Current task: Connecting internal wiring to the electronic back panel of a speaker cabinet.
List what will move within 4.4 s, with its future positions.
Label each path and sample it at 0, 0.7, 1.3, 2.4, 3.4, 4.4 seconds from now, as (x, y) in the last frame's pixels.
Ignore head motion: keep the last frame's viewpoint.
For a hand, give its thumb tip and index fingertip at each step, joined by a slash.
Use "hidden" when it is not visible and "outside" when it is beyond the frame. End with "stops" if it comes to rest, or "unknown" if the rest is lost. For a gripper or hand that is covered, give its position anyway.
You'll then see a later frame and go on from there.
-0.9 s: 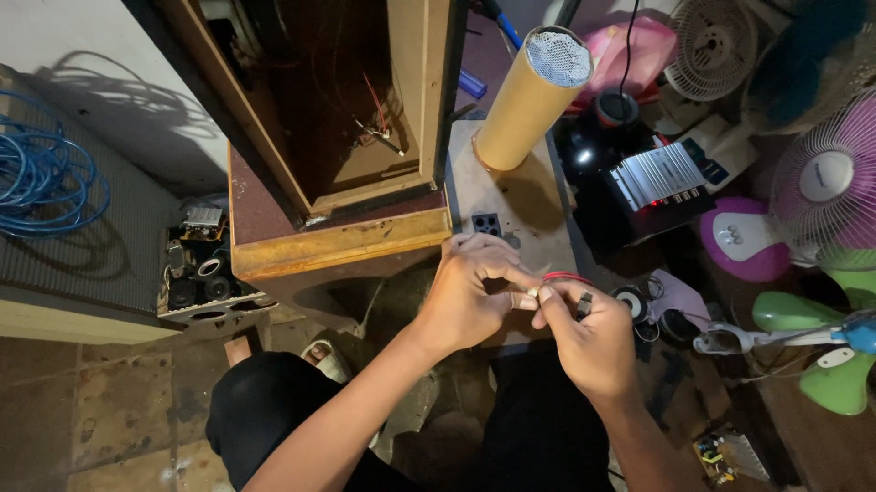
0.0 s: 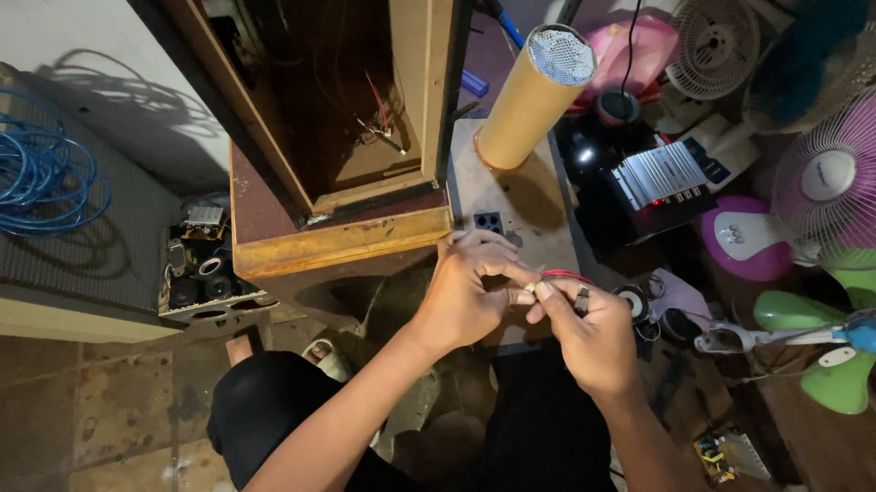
red wire with white connector: (561, 275) (554, 274) (549, 275) (535, 269) (552, 280) (547, 284)
small metal cutting tool: (582, 301) (579, 308) (625, 301) (592, 288) (587, 238) (569, 186)
left hand: (534, 292)/(535, 282) (524, 281)/(531, 261) (526, 268)/(533, 229) (529, 269)/(528, 263) (508, 283)/(523, 280) (509, 285)/(519, 276)
right hand: (549, 291)/(534, 315) (534, 296)/(519, 305) (572, 291)/(571, 278) (543, 277)/(537, 268) (636, 182)/(604, 210) (590, 187)/(563, 183)

